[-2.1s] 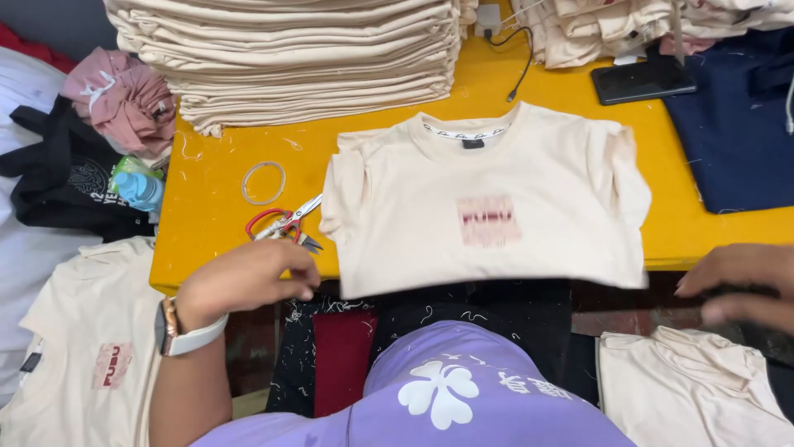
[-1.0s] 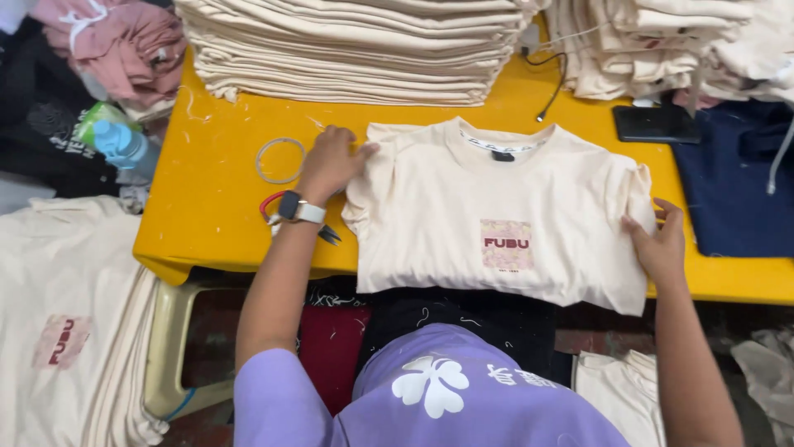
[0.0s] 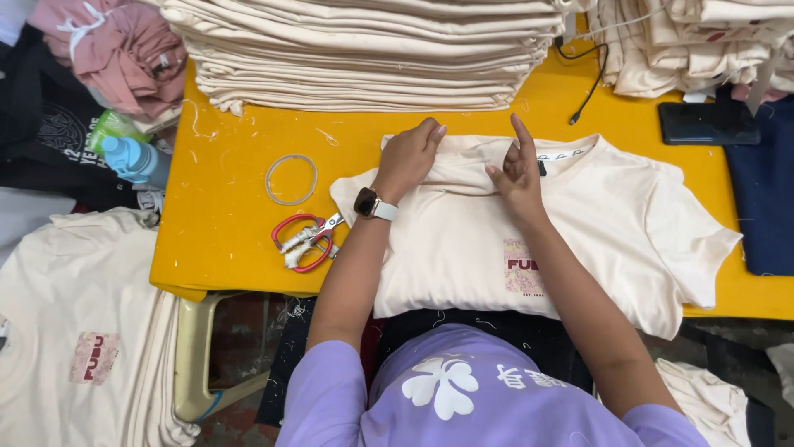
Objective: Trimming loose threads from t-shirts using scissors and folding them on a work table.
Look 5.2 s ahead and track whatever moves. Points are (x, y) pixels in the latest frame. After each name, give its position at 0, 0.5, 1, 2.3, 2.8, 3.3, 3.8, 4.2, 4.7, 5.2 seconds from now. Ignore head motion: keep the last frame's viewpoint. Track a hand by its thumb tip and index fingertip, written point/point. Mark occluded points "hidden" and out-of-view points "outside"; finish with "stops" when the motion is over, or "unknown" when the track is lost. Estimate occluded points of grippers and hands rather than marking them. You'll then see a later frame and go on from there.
black thread snips: (326, 247) (326, 247) (335, 257) (281, 176) (476, 174) (476, 175) (474, 177) (474, 178) (462, 163) (416, 135)
red-handled scissors: (308, 238) (308, 238) (316, 258) (241, 182) (253, 194) stops
left hand: (442, 128)/(441, 142) (492, 160)/(493, 157) (343, 217)/(344, 201) (290, 205)/(297, 205) (481, 183)/(474, 173) (480, 179)/(471, 172) (479, 179)/(471, 174) (478, 181)/(472, 174) (470, 168)/(460, 166) (434, 139)/(415, 141)
right hand: (493, 165)/(518, 121) (491, 177)/(520, 132) (491, 175)/(511, 135) (485, 191)/(503, 150) (485, 184)/(495, 163) (485, 186)/(493, 165) (488, 186)/(494, 165) (489, 186)/(495, 165) (496, 184)/(498, 161) (597, 160)/(611, 132)

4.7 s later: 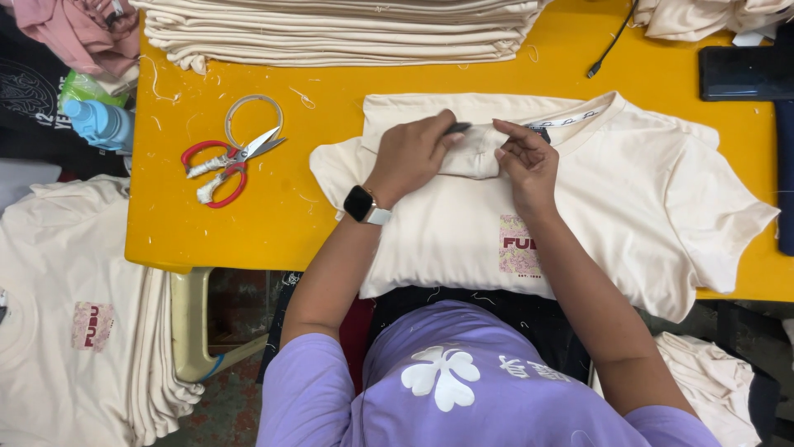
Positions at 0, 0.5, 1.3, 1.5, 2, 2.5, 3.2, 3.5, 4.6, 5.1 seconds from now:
cream FUBU t-shirt: (533, 199) (527, 199) (535, 203) (533, 202) (531, 202) (535, 206) (542, 216) (542, 217) (552, 229) (538, 215)
black thread snips: (455, 128) (402, 96) (430, 214) (430, 213) (429, 213) (423, 213) (426, 207) (427, 213) (437, 215) (437, 211)
left hand: (461, 136)/(451, 132) (419, 102)/(399, 104) (437, 230)/(421, 213) (439, 229)/(421, 213) (440, 232)/(421, 213) (428, 226)/(418, 213) (442, 204)/(443, 197) (445, 210)/(442, 204) (461, 215)/(461, 208) (440, 226)/(440, 203)
right hand: (495, 152)/(498, 124) (613, 123)/(632, 89) (627, 234)/(668, 228) (627, 234)/(669, 229) (622, 228)/(691, 215) (633, 234)/(697, 218) (664, 224)/(660, 219) (644, 240)/(657, 223) (494, 258)/(503, 242) (598, 246)/(596, 244)

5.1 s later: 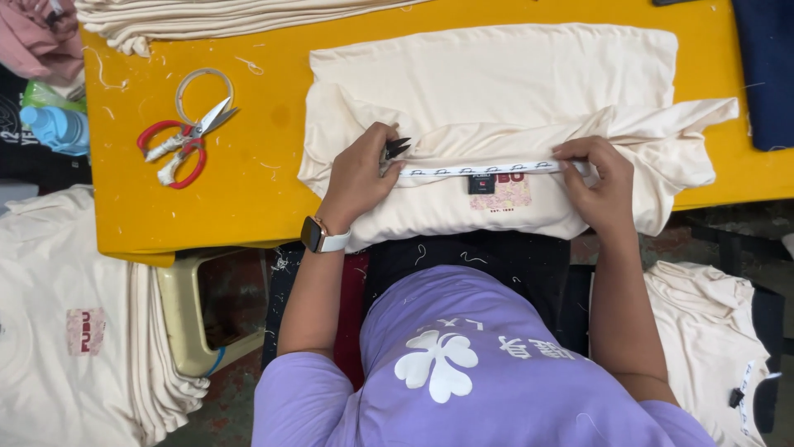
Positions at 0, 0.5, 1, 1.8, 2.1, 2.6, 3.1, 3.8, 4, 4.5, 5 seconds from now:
black thread snips: (395, 149) (533, 160) (569, 165) (545, 115) (536, 149) (556, 151) (548, 144) (545, 144) (550, 147) (278, 129) (418, 150)
left hand: (400, 165)/(395, 140) (526, 172)/(536, 157) (553, 145)/(555, 148) (555, 126)/(549, 106) (541, 159)/(527, 148) (550, 157)/(538, 148) (546, 151)/(534, 144) (543, 152)/(537, 143) (541, 150)/(540, 144) (287, 135)/(275, 128) (421, 168)/(420, 144)
right hand: (563, 161)/(559, 157) (554, 161)/(557, 151) (548, 162)/(553, 157) (549, 160)/(558, 156) (551, 160)/(557, 158) (554, 163)/(558, 160) (553, 163)/(556, 160) (551, 165)/(556, 162) (551, 168)/(556, 162) (551, 170)/(558, 149) (502, 172)/(496, 165)

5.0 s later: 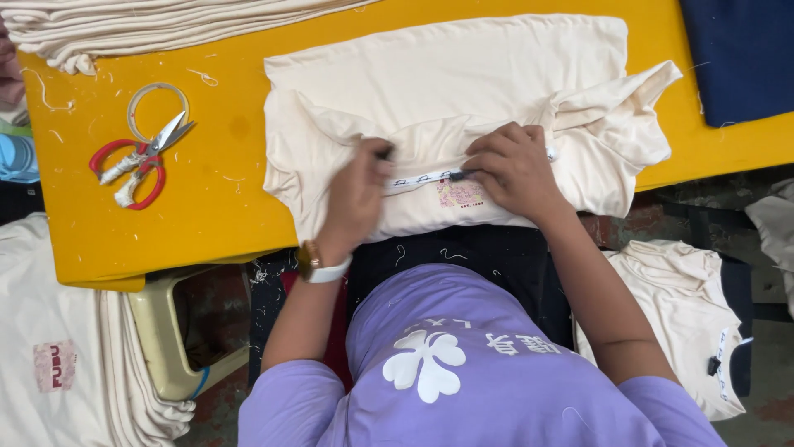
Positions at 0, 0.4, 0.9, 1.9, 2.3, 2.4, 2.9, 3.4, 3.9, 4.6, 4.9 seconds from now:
black thread snips: (383, 151) (455, 153) (431, 122) (454, 148) (453, 148) (455, 148) (457, 150) (442, 140) (456, 146) (442, 148) (443, 147)
left hand: (388, 169)/(385, 145) (458, 167)/(446, 154) (436, 126)/(432, 134) (453, 154)/(447, 146) (454, 154)/(444, 148) (455, 153)/(446, 148) (455, 156)/(448, 146) (452, 147)/(441, 137) (450, 152)/(446, 146) (440, 154)/(437, 146) (442, 153)/(439, 148)
right hand: (471, 166)/(465, 160) (473, 139)/(465, 140) (469, 152)/(466, 133) (466, 140)/(455, 120) (466, 139)/(456, 122) (467, 139)/(455, 122) (467, 140)/(457, 124) (464, 139)/(454, 123) (466, 139)/(454, 123) (473, 139)/(457, 121) (473, 140)/(457, 122)

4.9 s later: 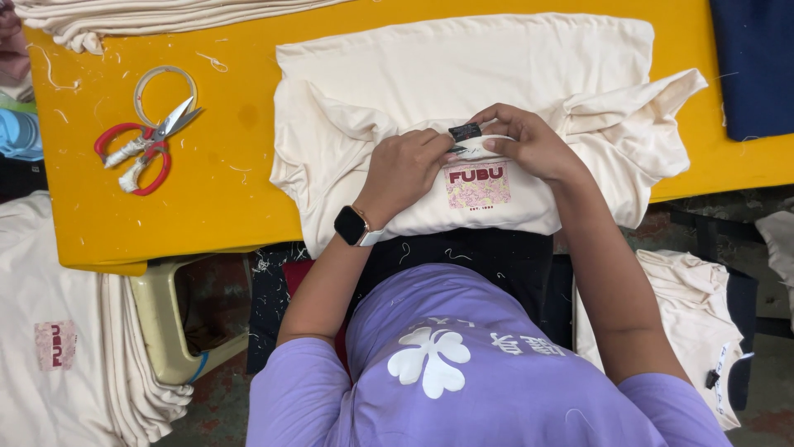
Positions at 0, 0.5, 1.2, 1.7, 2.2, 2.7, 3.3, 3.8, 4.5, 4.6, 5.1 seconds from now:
cream FUBU t-shirt: (471, 128) (470, 130) (458, 139) (457, 140) (461, 140) (458, 138) (465, 139) stops
black thread snips: (454, 150) (452, 139) (518, 160) (484, 167) (475, 174) (500, 168) (451, 112) (481, 87) (401, 174) (435, 212) (290, 164)
left hand: (453, 156)/(450, 151) (458, 146)/(453, 137) (504, 159)/(520, 146) (513, 169)/(516, 167) (516, 169)/(520, 155) (522, 171)/(517, 152) (461, 98)/(459, 95) (494, 64)/(475, 70) (409, 180)/(397, 162) (425, 201)/(432, 188) (327, 143)/(309, 148)
right hand: (485, 144)/(470, 125) (489, 146)/(478, 118) (543, 152)/(558, 143) (540, 161)/(543, 136) (545, 173)/(550, 145) (538, 183)/(546, 144) (542, 158)/(519, 165) (532, 165)/(511, 166) (445, 183)/(431, 181) (435, 175)/(423, 159) (398, 153)/(373, 140)

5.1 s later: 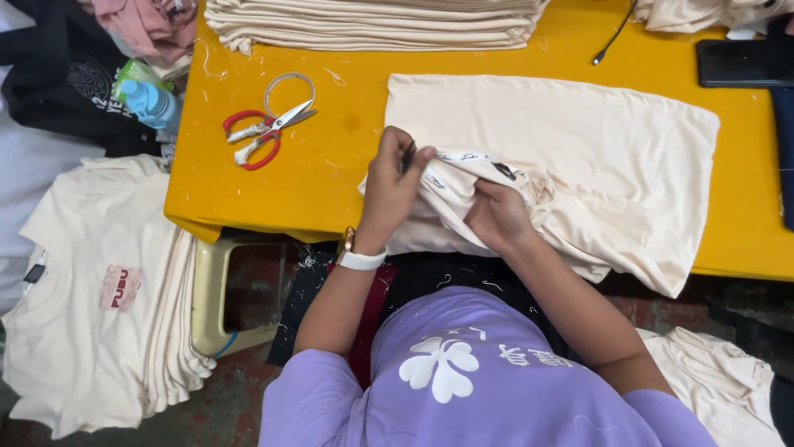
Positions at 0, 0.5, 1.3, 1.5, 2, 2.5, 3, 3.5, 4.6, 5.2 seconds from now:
cream FUBU t-shirt: (540, 178) (546, 175) (573, 189) (568, 199) (534, 180) (536, 184) (615, 172) (528, 179) (540, 168) (537, 170)
black thread snips: (407, 159) (407, 170) (423, 188) (407, 164) (442, 23) (331, 126) stops
left hand: (429, 153)/(412, 154) (430, 168)/(414, 160) (432, 197)/(441, 168) (413, 165)/(425, 140) (456, 51)/(437, 13) (500, 93)/(491, 87) (623, 110)/(631, 31) (670, 136)/(658, 88) (522, 119)/(508, 138) (490, 170)/(504, 154)
right hand: (471, 180)/(451, 165) (514, 165)/(497, 150) (761, 213)/(762, 222) (629, 341)/(628, 287) outside (715, 157)/(723, 166) outside (731, 140)/(761, 117) (781, 122)/(745, 108) (602, 188)/(591, 169)

